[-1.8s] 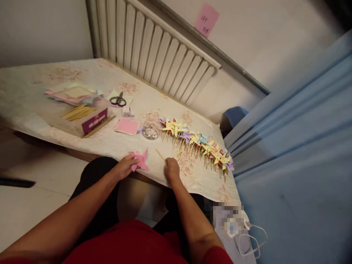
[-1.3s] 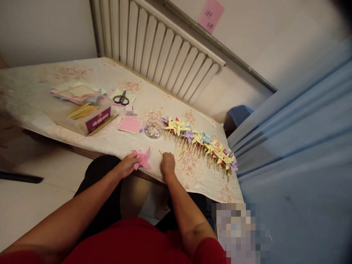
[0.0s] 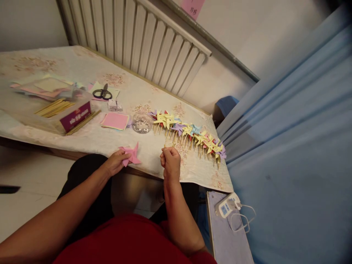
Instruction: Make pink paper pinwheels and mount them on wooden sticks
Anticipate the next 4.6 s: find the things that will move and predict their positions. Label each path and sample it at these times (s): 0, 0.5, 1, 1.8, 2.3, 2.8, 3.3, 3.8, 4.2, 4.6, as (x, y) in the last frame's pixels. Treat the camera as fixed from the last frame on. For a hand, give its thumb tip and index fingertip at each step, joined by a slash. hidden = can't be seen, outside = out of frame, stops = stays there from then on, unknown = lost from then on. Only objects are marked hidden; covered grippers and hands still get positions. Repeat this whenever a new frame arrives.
right hand: (164, 149)/(164, 153) (164, 150)/(165, 154) (164, 151)/(164, 155) (165, 152)/(166, 156) (166, 152)/(166, 157) (166, 152)/(166, 158) (165, 154)/(165, 156) stops

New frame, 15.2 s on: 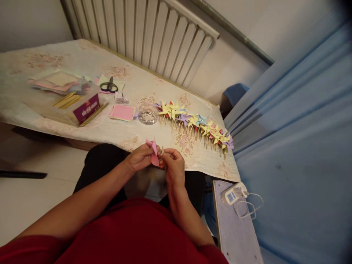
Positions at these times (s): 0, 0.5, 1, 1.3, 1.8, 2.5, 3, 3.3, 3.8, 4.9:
pink paper pinwheel: (153, 152) (150, 153) (151, 154) (151, 153) (151, 153) (150, 154) (149, 153) (149, 153) (151, 154) (146, 154)
thin wooden stick: (162, 153) (157, 154) (155, 154) (155, 153) (154, 153) hidden hidden hidden hidden (171, 155)
left hand: (155, 149)/(155, 152) (154, 152)/(152, 151) (154, 153)/(150, 153) (154, 152)/(150, 152) (154, 152)/(150, 152) (153, 153)/(150, 152) (154, 152)/(151, 153) (154, 153)/(151, 153) (152, 152)/(150, 152) (146, 152)/(144, 154)
right hand: (162, 153)/(163, 152) (155, 155)/(157, 154) (154, 156)/(156, 155) (154, 156)/(156, 155) (154, 155)/(156, 155) (154, 155)/(155, 155) (153, 156)/(155, 156) (153, 156)/(154, 156) (153, 153)/(155, 155) (174, 147)/(178, 145)

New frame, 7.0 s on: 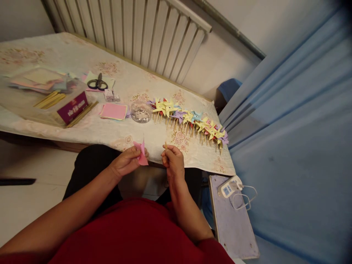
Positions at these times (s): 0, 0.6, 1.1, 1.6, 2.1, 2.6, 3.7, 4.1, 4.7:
pink paper pinwheel: (142, 153) (142, 153) (142, 153) (147, 153) (152, 152) (151, 152) (149, 153) stops
thin wooden stick: (166, 150) (165, 150) (165, 151) (164, 150) (162, 151) (156, 151) (153, 152) stops
left hand: (142, 153)/(141, 154) (142, 152)/(141, 153) (142, 153)/(142, 153) (146, 151)/(146, 153) (152, 149)/(151, 151) (153, 151)/(150, 152) (153, 153)/(148, 152) stops
right hand: (166, 149)/(164, 147) (165, 150)/(165, 147) (164, 151)/(166, 148) (164, 151)/(165, 149) (162, 153)/(162, 148) (155, 153)/(156, 152) (152, 155)/(154, 155) stops

